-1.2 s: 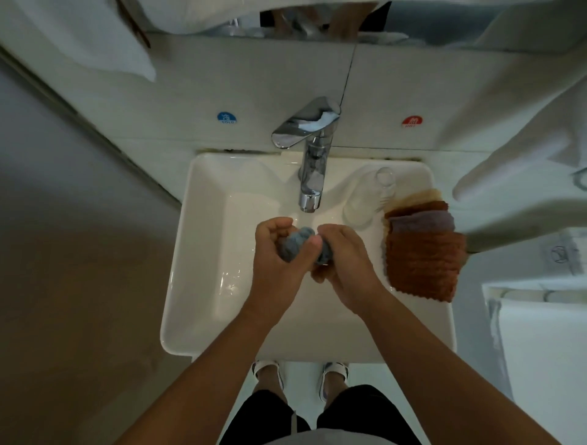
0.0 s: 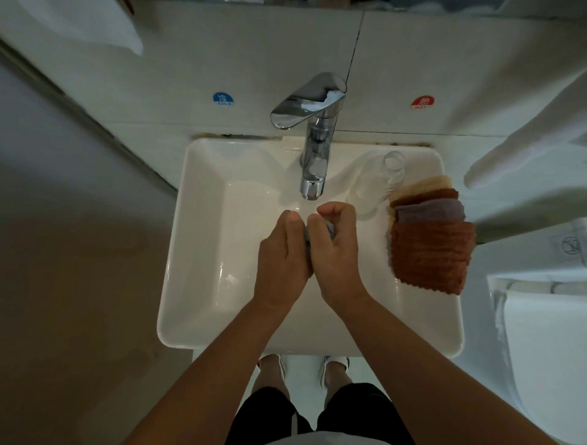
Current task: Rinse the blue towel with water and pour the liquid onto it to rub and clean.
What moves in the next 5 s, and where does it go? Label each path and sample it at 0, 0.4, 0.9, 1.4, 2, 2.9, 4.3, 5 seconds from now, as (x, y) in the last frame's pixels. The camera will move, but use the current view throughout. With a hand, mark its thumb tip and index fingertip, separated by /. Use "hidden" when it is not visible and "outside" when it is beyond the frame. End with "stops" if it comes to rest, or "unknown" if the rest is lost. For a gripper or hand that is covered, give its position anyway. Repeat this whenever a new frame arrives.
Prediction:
blue towel: (317, 231) (319, 239) (314, 240) (308, 241) (305, 259) hidden (359, 170) (342, 196)
left hand: (293, 214)/(303, 238) (297, 221)/(303, 240) (299, 203)/(320, 234) (295, 216)/(297, 232) (309, 231)/(328, 241) (297, 211)/(316, 241) (395, 202)/(355, 126) (325, 163)/(314, 136)
right hand: (313, 218)/(315, 214) (307, 220)/(308, 236) (315, 213)/(311, 243) (311, 210)/(304, 247) (323, 226)/(320, 242) (314, 212)/(304, 245) (398, 145)/(404, 191) (381, 212)/(402, 164)

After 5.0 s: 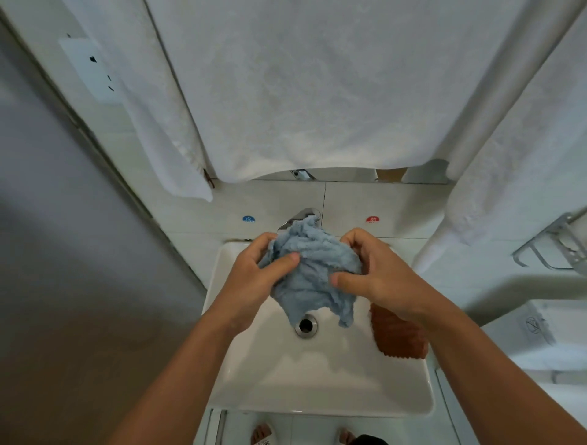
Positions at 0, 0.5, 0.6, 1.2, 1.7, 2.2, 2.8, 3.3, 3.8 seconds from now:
blue towel: (310, 271) (306, 279) (300, 285) (300, 305) (304, 312) (307, 297) (327, 304) (380, 348) (423, 352)
left hand: (300, 255)/(297, 244) (278, 242)/(280, 243) (281, 241)/(285, 242) (256, 276)/(247, 235) (259, 306)/(261, 277) (251, 287)/(251, 280) (276, 284)/(270, 270) (329, 313)/(326, 310) (378, 357)/(387, 339)
right hand: (328, 278)/(336, 256) (334, 275)/(337, 259) (330, 273)/(334, 267) (338, 292)/(334, 266) (351, 308)/(343, 288) (371, 282)/(367, 275) (378, 286)/(392, 268) (431, 350)/(427, 335) (470, 368)/(462, 337)

